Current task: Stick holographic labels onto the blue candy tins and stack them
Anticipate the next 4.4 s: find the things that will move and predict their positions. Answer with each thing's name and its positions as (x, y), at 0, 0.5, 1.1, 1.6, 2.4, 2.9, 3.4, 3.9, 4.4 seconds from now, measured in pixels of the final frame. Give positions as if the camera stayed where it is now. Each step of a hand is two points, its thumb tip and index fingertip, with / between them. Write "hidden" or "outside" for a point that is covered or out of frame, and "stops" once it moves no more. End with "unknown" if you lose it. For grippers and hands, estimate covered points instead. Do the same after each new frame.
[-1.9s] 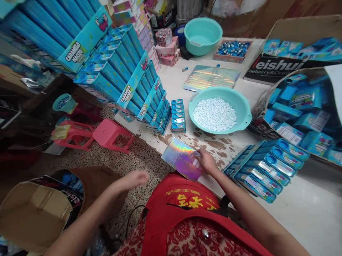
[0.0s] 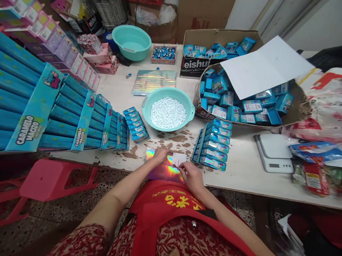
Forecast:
holographic label sheet: (166, 166) (168, 160) (168, 160) (168, 160) (164, 162) (167, 159) (176, 156) stops
holographic label strip: (176, 166) (201, 154) (215, 134) (218, 137) stops
holographic label strip: hidden hidden hidden hidden hidden (173, 158) (202, 143) (217, 127) (217, 129)
left hand: (170, 153)/(170, 154) (200, 152)/(198, 156) (209, 132)/(211, 130) (211, 146)/(207, 133) (167, 149)/(167, 150) (168, 145)/(169, 146) (201, 143)/(197, 147) (213, 125)/(214, 122) (218, 139)/(212, 126)
right hand: (179, 166)/(179, 169) (209, 153)/(207, 156) (222, 134)/(223, 136) (225, 135)/(233, 135) (174, 155)/(172, 148) (177, 156)/(176, 158) (210, 144)/(209, 147) (224, 127)/(224, 129) (225, 126)/(232, 126)

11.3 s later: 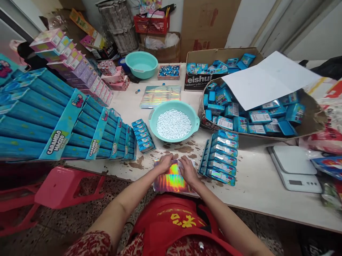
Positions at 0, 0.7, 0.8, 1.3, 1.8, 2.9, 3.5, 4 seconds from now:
holographic label sheet: (172, 178) (179, 182) (179, 182) (177, 184) (181, 187) (175, 175) stops
holographic label strip: hidden hidden hidden hidden hidden (190, 167) (224, 132) (220, 132)
left hand: (173, 162)/(173, 160) (146, 202)/(144, 203) (146, 209)/(143, 212) (173, 166)/(173, 165) (173, 167)/(174, 168) (186, 164)/(188, 159) (217, 129)/(220, 127) (214, 130)/(215, 128)
right hand: (181, 166)/(177, 160) (180, 169)/(179, 165) (180, 169)/(179, 165) (179, 168)/(178, 166) (180, 174)/(175, 167) (194, 166)/(194, 169) (230, 131)/(230, 134) (224, 132)/(225, 135)

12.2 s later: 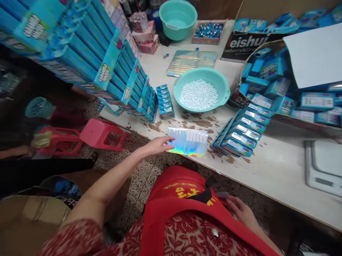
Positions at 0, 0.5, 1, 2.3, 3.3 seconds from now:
holographic label sheet: (188, 142) (186, 143) (186, 139) (191, 135) (191, 135)
tray of blue candy tins: (248, 130) (248, 130) (248, 130) (278, 146) (279, 149)
tray of blue candy tins: (222, 134) (222, 134) (222, 134) (222, 134) (228, 139)
left hand: (174, 147)/(176, 140) (210, 132)/(212, 132) (202, 127)/(202, 128) (289, 133)/(275, 116) (225, 155)/(216, 136)

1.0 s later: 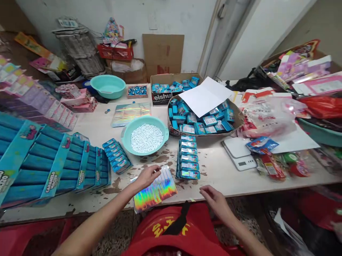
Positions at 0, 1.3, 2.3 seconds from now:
holographic label sheet: (154, 188) (156, 182) (156, 182)
tray of blue candy tins: (189, 157) (211, 165) (215, 161)
left hand: (160, 173)/(162, 172) (209, 156)/(199, 144) (191, 184)/(177, 169)
right hand: (201, 191)/(200, 192) (218, 156)/(205, 155) (190, 140)/(188, 143)

